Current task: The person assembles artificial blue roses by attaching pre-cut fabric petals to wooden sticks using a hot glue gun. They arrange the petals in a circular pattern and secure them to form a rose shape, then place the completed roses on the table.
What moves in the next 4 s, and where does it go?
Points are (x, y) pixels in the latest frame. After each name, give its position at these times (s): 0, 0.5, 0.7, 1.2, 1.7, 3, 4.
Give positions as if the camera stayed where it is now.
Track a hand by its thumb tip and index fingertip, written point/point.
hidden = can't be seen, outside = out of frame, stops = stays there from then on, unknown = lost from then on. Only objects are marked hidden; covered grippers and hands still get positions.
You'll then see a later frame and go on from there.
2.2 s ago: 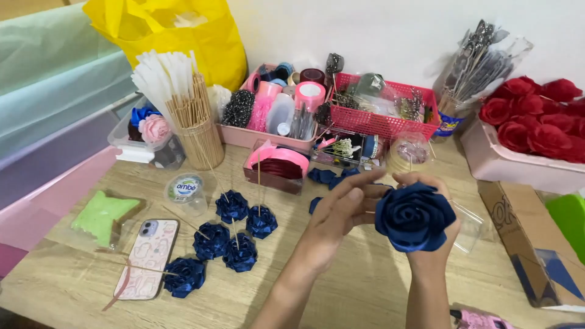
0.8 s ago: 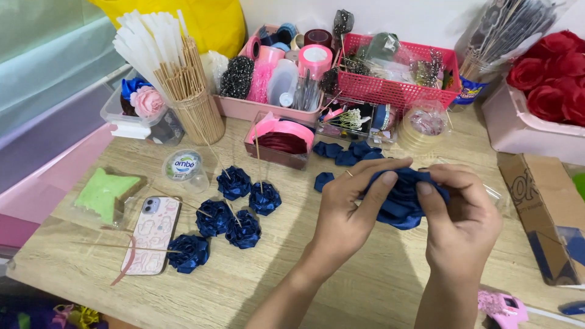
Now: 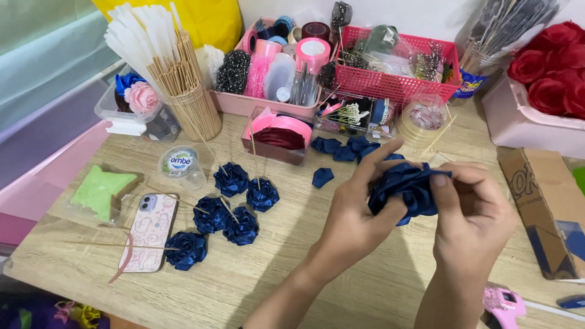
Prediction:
blue satin rose on a wooden stick: (406, 192) (409, 191) (421, 192) (390, 178) (399, 184) (415, 206) (413, 198)
left hand: (402, 197)/(402, 142) (404, 200)/(406, 147) (406, 189)/(415, 151) (359, 149)/(401, 145) (366, 153)/(410, 148) (372, 156)/(424, 160) (372, 156)/(421, 156)
right hand: (439, 173)/(442, 172) (434, 175)/(439, 172) (442, 172)/(455, 175) (427, 196)/(409, 182) (399, 189)/(399, 182) (406, 193)/(412, 187) (408, 184)/(412, 176)

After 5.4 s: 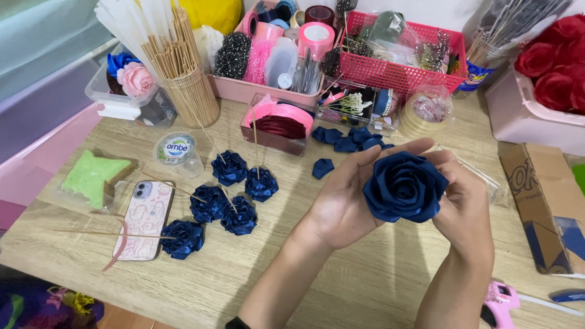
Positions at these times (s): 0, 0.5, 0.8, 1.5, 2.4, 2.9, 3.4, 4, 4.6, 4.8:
blue satin rose on a wooden stick: (405, 187) (405, 184) (381, 180) hidden (346, 244) (350, 237) (353, 236) (360, 238) (359, 241) hidden
pink hot glue gun: (502, 301) (502, 301) (502, 301) (502, 301) (502, 301) (502, 301) (499, 306) (466, 275) (403, 255) (402, 255)
left hand: (379, 148)/(428, 143) (381, 148)/(425, 144) (355, 136)/(364, 125) (423, 211)/(433, 204) (381, 188)/(378, 205) (381, 187)/(379, 202) (386, 190)/(381, 205) (391, 198)/(386, 212) (394, 196)/(389, 203) (394, 197)/(388, 204)
right hand: (412, 178)/(417, 186) (435, 179)/(425, 162) (437, 167)/(429, 170) (412, 247)/(411, 249) (360, 234)/(369, 244) (412, 255)/(404, 249) outside/(514, 322) (452, 304)/(452, 291) (404, 281)/(400, 276) (405, 283)/(402, 280)

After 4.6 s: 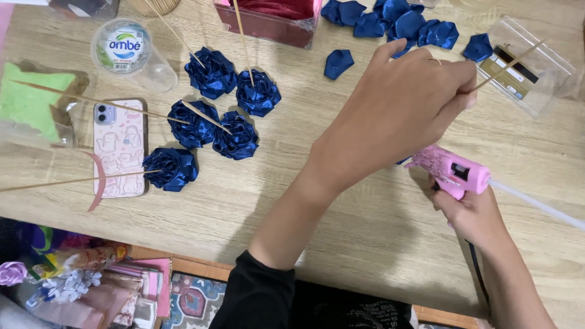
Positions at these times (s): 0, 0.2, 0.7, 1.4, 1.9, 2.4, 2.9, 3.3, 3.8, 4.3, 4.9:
blue satin rose on a wooden stick: (402, 161) hidden hidden hidden (406, 164) (412, 163) (416, 177) (407, 159) (397, 139) (397, 133) (406, 114)
pink hot glue gun: (452, 171) (451, 171) (455, 170) (455, 170) (482, 183) (524, 185) (489, 175) stops
left hand: (468, 90)/(454, 102) (467, 92)/(454, 104) (469, 92)/(453, 103) (467, 90)/(451, 104) (470, 95)/(455, 110) (469, 117)/(469, 109) (483, 130)/(472, 143) (398, 118)/(407, 106) (409, 155)/(405, 112) (408, 152)/(402, 116) (408, 141)/(398, 92)
right hand: (438, 196)/(434, 191) (440, 198)/(437, 195) (443, 201)/(437, 200) (443, 201)/(439, 198) (465, 208)/(458, 204) (526, 197)/(524, 201) (468, 170)/(479, 151) (446, 135)/(446, 145) (437, 121)/(437, 116) (440, 119)/(438, 118) (492, 83)/(488, 85)

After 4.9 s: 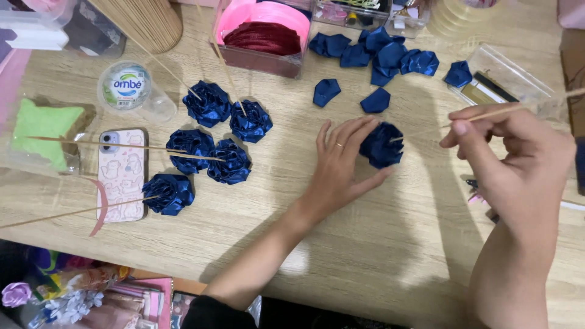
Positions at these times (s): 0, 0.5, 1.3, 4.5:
blue satin rose on a wooden stick: (382, 145) (379, 63) (564, 52) (215, 196)
left hand: (389, 169)/(376, 124) (419, 111)/(439, 116) (519, 154)/(519, 149) (314, 223)/(314, 197)
right hand: (453, 122)/(451, 123) (476, 162)/(452, 147) (564, 122)/(567, 115) (559, 104)/(542, 93)

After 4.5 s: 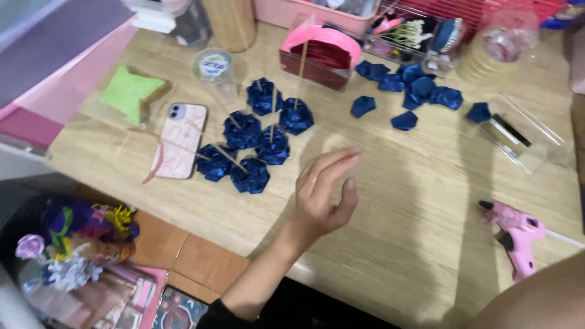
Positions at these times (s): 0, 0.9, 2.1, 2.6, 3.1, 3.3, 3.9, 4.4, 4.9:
blue fabric petal: (478, 112) (469, 101) (384, 182) (378, 175) (377, 183) (377, 183) (370, 160) stops
blue fabric petal: (404, 121) (404, 121) (361, 175) (359, 155) (335, 147) (333, 146) (328, 140) stops
blue fabric petal: (363, 106) (363, 106) (363, 106) (363, 106) (363, 106) (361, 102) (403, 174) stops
blue fabric petal: hidden (421, 79) (421, 79) (421, 79) (421, 79) (421, 79) (421, 79) (421, 79) (424, 94)
left hand: (355, 178)/(359, 155) (351, 128)/(363, 118) (351, 158)/(355, 163) (352, 165)/(352, 165) (349, 166)/(355, 165) (354, 166)/(361, 162) (381, 206)/(379, 160) (385, 168)/(388, 142) (370, 148)/(380, 136)
right hand: (565, 128)/(552, 118) (463, 104)/(470, 104) (391, 187)/(384, 180) (392, 183)/(378, 174) (371, 123)/(365, 101) (353, 112)/(351, 97) (406, 171)/(407, 166) (407, 116)/(403, 89) (422, 92)/(421, 85)

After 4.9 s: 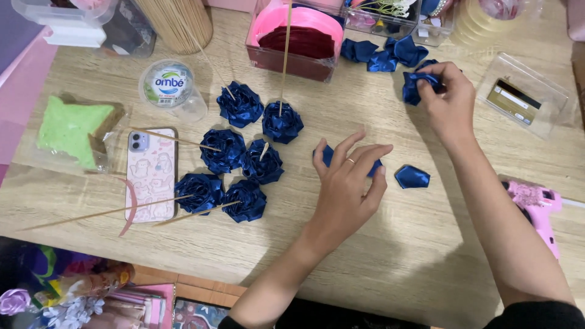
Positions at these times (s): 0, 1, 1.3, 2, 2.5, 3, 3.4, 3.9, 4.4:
blue fabric petal: (413, 90) (337, 186) (335, 188) (325, 188) stops
blue fabric petal: (413, 91) (406, 200) (363, 194) (382, 196) (385, 201) (389, 209) stops
blue fabric petal: (425, 83) (417, 187) (382, 185) (406, 208) (420, 213) stops
blue fabric petal: (430, 72) (430, 72) (430, 72) (430, 72) (430, 72) (426, 74) (437, 108) (432, 200) (411, 198)
blue fabric petal: hidden (432, 73) (432, 73) (432, 73) (432, 73) (433, 72) (445, 108) (443, 200) (453, 208)
blue fabric petal: (449, 75) (449, 75) (449, 75) (449, 75) (449, 75) (446, 71) (455, 109) (462, 203) (480, 203)
left hand: (383, 169)/(392, 152) (337, 184)/(331, 177) (349, 174)/(334, 181) (390, 212)/(390, 187) (381, 189)/(372, 193) (379, 169)/(381, 167) (380, 168)/(382, 167) (427, 210)/(420, 212) (400, 202)/(397, 202)
right hand: (423, 81)/(420, 73) (421, 190)/(425, 185) (381, 186)/(385, 182) (416, 202)/(411, 210) (449, 179)/(444, 173) (423, 84)/(426, 63) (441, 114)/(436, 101) (435, 209)/(437, 195) (468, 208)/(463, 197)

